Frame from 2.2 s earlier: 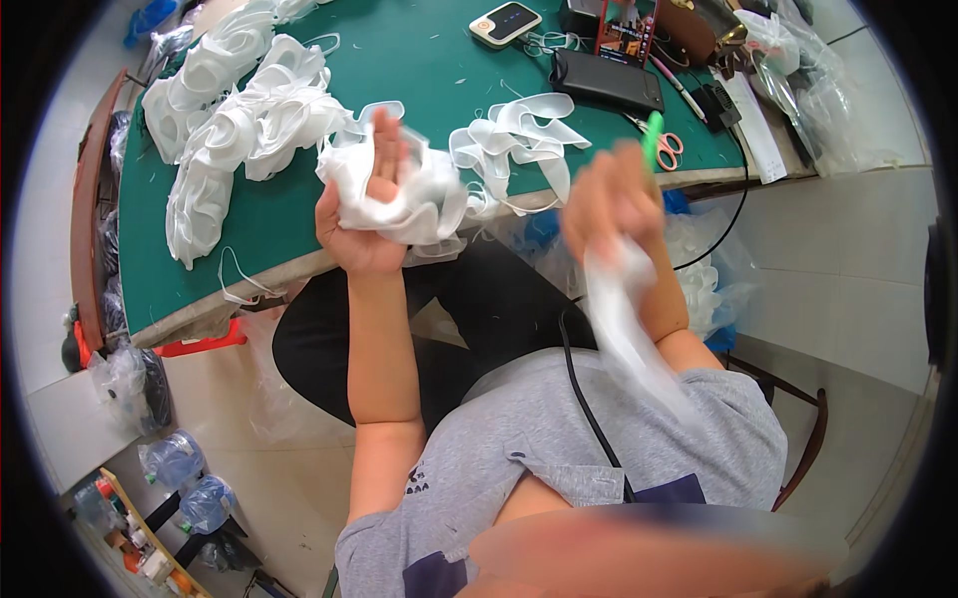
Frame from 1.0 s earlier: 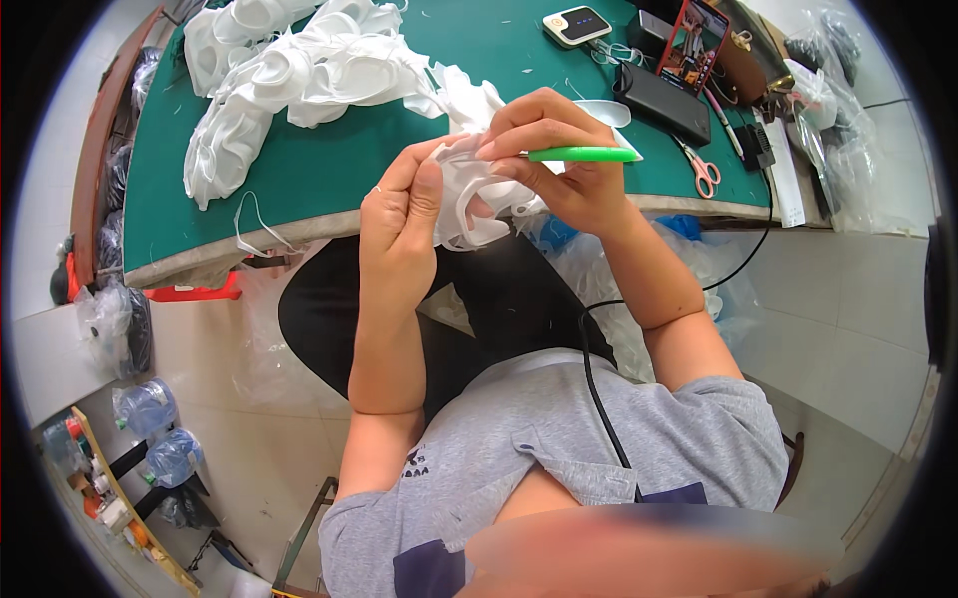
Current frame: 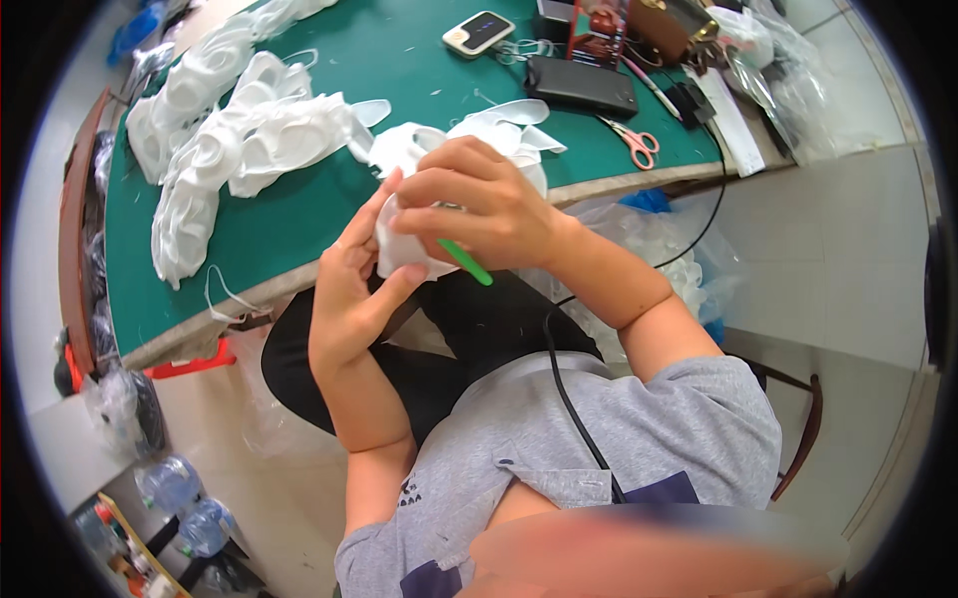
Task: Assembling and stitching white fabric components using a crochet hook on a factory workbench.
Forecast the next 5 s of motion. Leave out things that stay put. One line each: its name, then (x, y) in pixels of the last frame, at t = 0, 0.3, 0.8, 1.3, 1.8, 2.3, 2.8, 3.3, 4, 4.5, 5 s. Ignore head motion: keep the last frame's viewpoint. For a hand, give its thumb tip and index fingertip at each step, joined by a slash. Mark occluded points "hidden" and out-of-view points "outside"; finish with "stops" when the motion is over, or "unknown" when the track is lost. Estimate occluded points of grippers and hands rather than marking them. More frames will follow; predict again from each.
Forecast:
green-handled hook tool: (465, 262) (539, 242) (780, 194) (800, 227) (755, 265) (659, 182) (462, 135) (449, 177) (452, 179) (436, 128) (527, 130)
white goggle-shaped piece: (412, 239) (442, 234) (732, 131) (735, 182) hidden hidden hidden hidden hidden hidden hidden
white goggle-shaped piece: (290, 141) (290, 141) (299, 161) (352, 178) (354, 169) (373, 180) (379, 208) (376, 210) (379, 222) (374, 212) (381, 200)
white scrap strip: hidden (367, 233) (367, 233) (367, 233) (367, 233) (402, 258) (405, 266) (409, 269) (409, 273) (399, 270) (398, 265)
left hand: (418, 259)/(395, 177) (343, 205)/(390, 198) (259, 210)/(248, 197) (319, 187)/(292, 181) (348, 198)/(321, 182) (366, 203)/(349, 165) (334, 207)/(332, 190) (335, 213)/(322, 195) (331, 197)/(335, 177) (329, 210)/(326, 173) (357, 202)/(336, 179)
right hand: (425, 233)/(408, 221) (476, 213)/(494, 179) (779, 144)/(788, 141) (787, 184)/(788, 179) (744, 258)/(744, 257) (595, 164)/(577, 157) (393, 152)/(390, 144) (393, 161)/(391, 147) (385, 184)/(377, 171) (383, 152)/(380, 139) (443, 147)/(432, 147)

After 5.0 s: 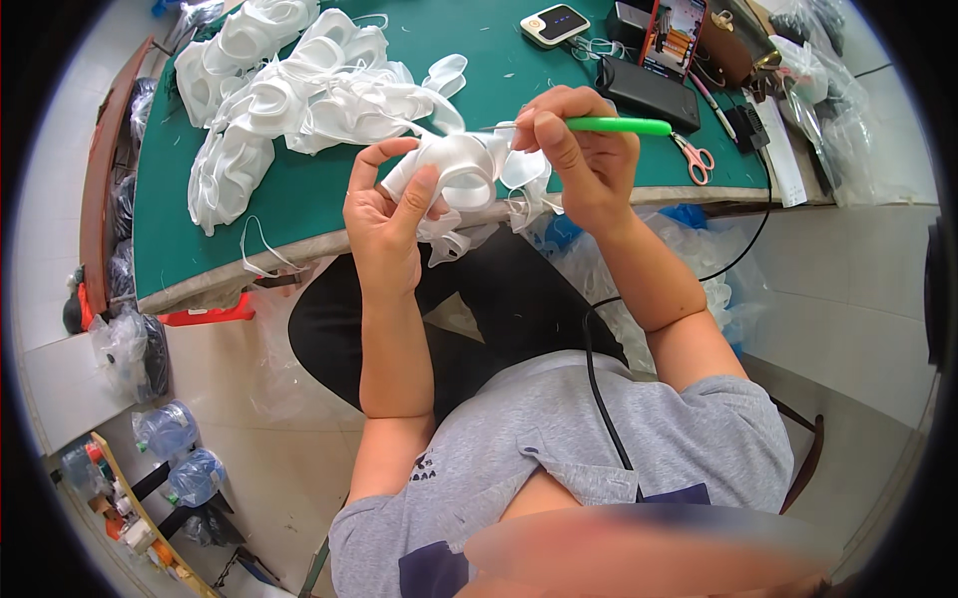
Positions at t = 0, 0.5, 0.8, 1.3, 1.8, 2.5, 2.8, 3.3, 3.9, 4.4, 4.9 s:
green-handled hook tool: (614, 126) (526, 129) (605, 96) (638, 249) (855, 282) (776, 276) (789, 268) (788, 251) (785, 216) (436, 59) (550, 22)
white goggle-shaped piece: (448, 172) (453, 180) (442, 165) (561, 159) (798, 248) hidden hidden hidden hidden hidden hidden
linked bunch of white goggle-shaped pieces: (278, 108) (278, 108) (278, 108) (278, 108) (278, 108) (278, 108) (278, 108) (278, 108) (278, 108) (290, 103) (342, 97)
white scrap strip: (452, 239) (455, 242) (451, 238) (463, 218) (448, 217) stops
left hand: (432, 168)/(409, 143) (438, 173)/(417, 153) (438, 169)/(402, 129) (365, 148)/(379, 112) (365, 159)/(363, 131) outside outside outside (503, 308)/(473, 310) (394, 275)/(384, 240) (335, 109)/(378, 117)
right hand: (532, 127)/(519, 126) (473, 128)/(472, 125) (527, 106)/(511, 108) (593, 185)/(628, 183) (855, 236)/(863, 232) (769, 272)/(772, 279) (780, 256)/(782, 261) (712, 340)/(721, 329) (758, 194)/(760, 197) (394, 71)/(414, 57) (483, 14)/(508, 10)

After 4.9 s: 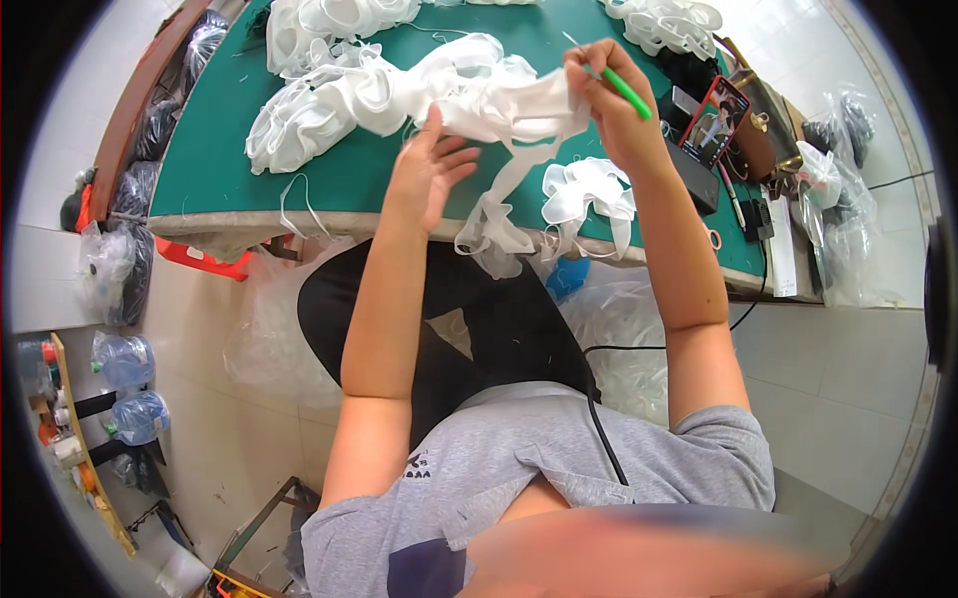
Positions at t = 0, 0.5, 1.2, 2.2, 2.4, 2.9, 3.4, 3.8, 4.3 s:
green-handled hook tool: (626, 93) (488, 136) (638, 126) (600, 194) (572, 161) (525, 171) (498, 236) (489, 229) (524, 231)
white goggle-shaped piece: hidden hidden (435, 117) (461, 190) (454, 224) (438, 235) (432, 236) (429, 240) (450, 234)
linked bunch of white goggle-shaped pieces: (419, 97) (419, 105) (467, 105) (441, 121) stops
left hand: (421, 104)/(450, 126) (450, 141)/(442, 142) (383, 136)/(442, 141) (418, 173)/(441, 148) (410, 169)/(436, 160) (413, 201)/(426, 190) (411, 214)/(414, 199) (396, 213)/(404, 198) (425, 223)/(406, 184)
right hand: (575, 69)/(596, 73) (476, 131)/(485, 105) (562, 103)/(598, 105) (551, 171)/(531, 139) (505, 162)/(496, 154) (467, 181)/(463, 174) (462, 217)/(449, 206) (465, 216)/(445, 201) (485, 215)/(471, 196)

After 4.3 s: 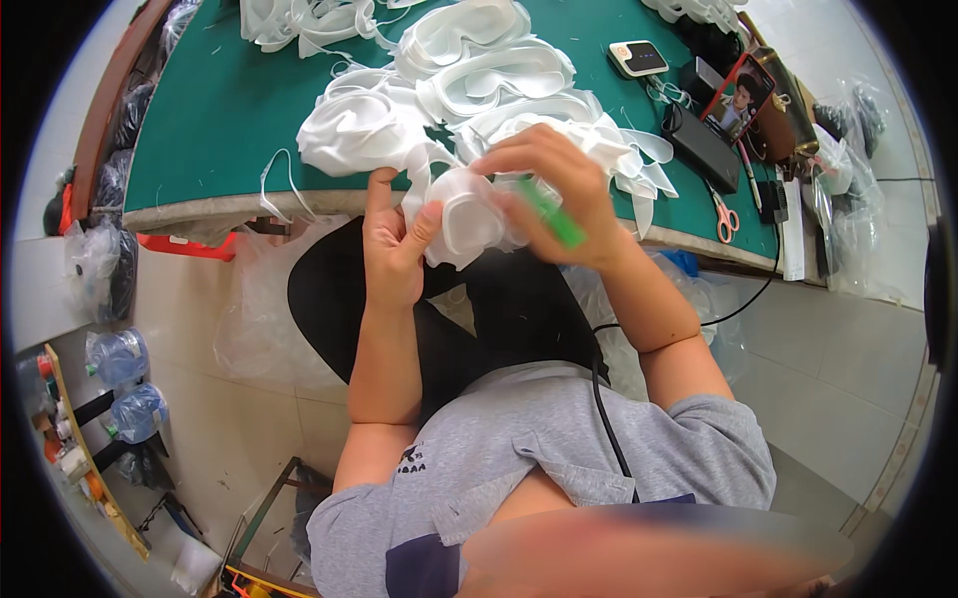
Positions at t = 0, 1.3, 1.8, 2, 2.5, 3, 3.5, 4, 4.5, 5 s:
green-handled hook tool: (549, 212) (662, 173) (572, 170) (568, 196) (559, 199) (558, 192) (574, 196) (737, 223) (718, 225) (589, 172)
pink scissors: (724, 215) (724, 215) (724, 215) (724, 215) (724, 215) (724, 215) (724, 215) (722, 216) (707, 219) (549, 171)
white goggle-shaped piece: (461, 214) (540, 141) (435, 162) (422, 155) (423, 165) (425, 165) (471, 164) (441, 176) (441, 187) (437, 203)
linked bunch of white goggle-shaped pieces: (446, 81) (448, 84) (467, 81) stops
left hand: (431, 200)/(406, 155) (400, 217)/(353, 202) (436, 149)/(436, 120) (402, 135)/(409, 103) (371, 128)/(393, 103) (337, 124)/(390, 93) (459, 178)/(439, 129) (420, 148)/(422, 129) (425, 152)/(441, 142) (434, 158)/(458, 160)
right hand: (503, 192)/(487, 171) (599, 126)/(618, 111) (512, 166)/(519, 158) (505, 191)/(517, 173) (490, 192)/(509, 183) (494, 176)/(521, 167) (527, 157)/(558, 158) (740, 223)/(740, 205) (717, 234)/(718, 213) (594, 164)/(580, 135)

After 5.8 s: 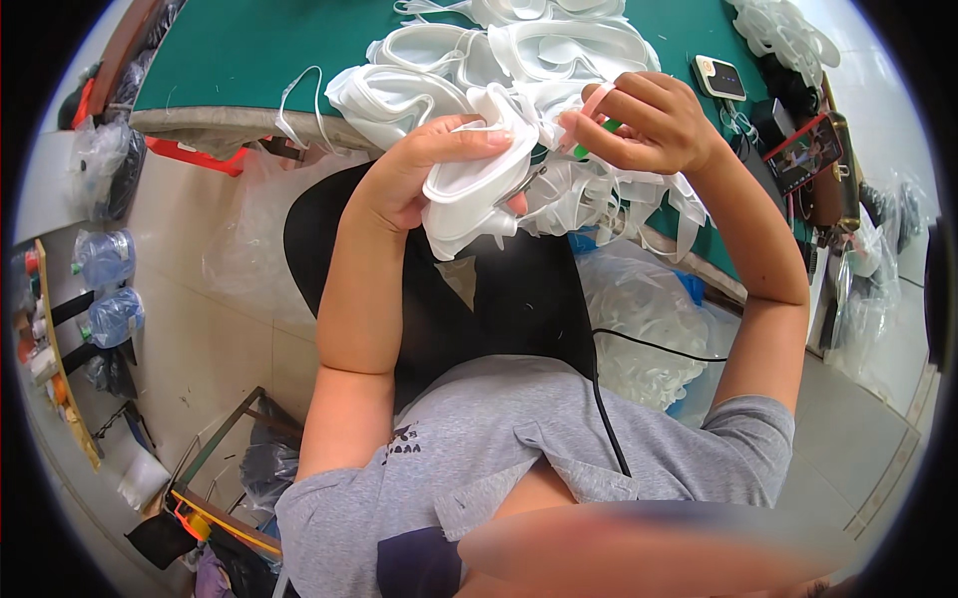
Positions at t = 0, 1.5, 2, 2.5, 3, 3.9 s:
green-handled hook tool: (594, 139) (587, 138) (570, 143) (570, 182) (589, 171) (579, 90)
pink scissors: (566, 135) (552, 129) (547, 129) (547, 160) (557, 182) (565, 97)
white goggle-shaped piece: (476, 176) (472, 175) (473, 175) (486, 157) (447, 133) (468, 97)
left hand: (501, 134)/(522, 144) (499, 131)/(533, 142) (503, 122)/(535, 138) (475, 115)/(497, 109) (412, 88)/(445, 74) (454, 116)/(485, 61)
right hand: (591, 114)/(565, 120) (560, 115)/(544, 123) (562, 118)/(538, 123) (550, 190)/(556, 140) (549, 190)/(565, 156) (521, 113)/(546, 71)

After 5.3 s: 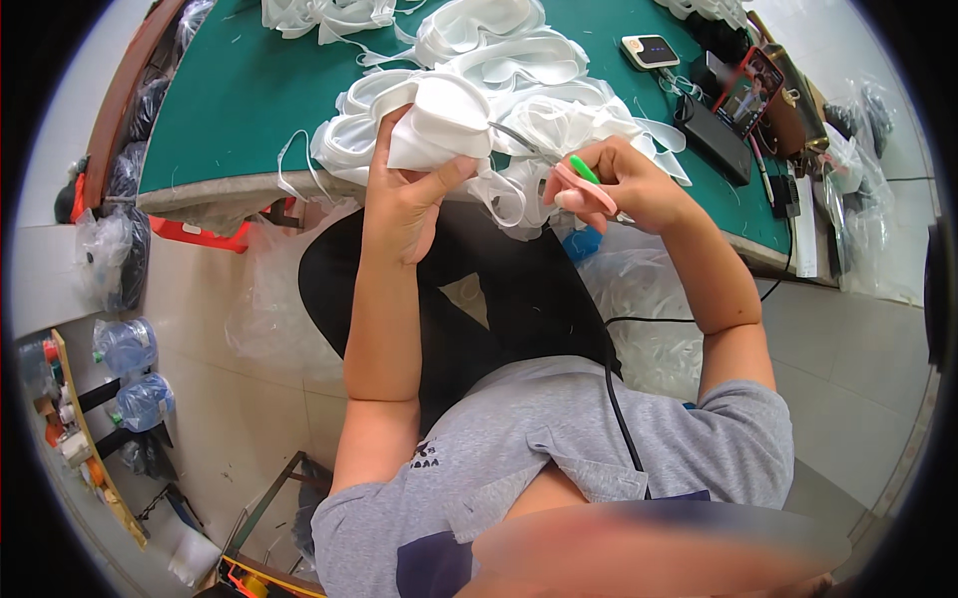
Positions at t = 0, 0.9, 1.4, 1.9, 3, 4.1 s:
green-handled hook tool: (584, 170) (571, 186) (569, 184) (564, 184) (552, 184) (551, 113)
pink scissors: (560, 169) (545, 193) (543, 190) (535, 190) (525, 189) (538, 104)
right hand: (563, 197)/(558, 199) (549, 223)/(542, 226) (544, 221)/(539, 224) (540, 222)/(533, 225) (528, 222)/(520, 222) (485, 138)/(510, 112)

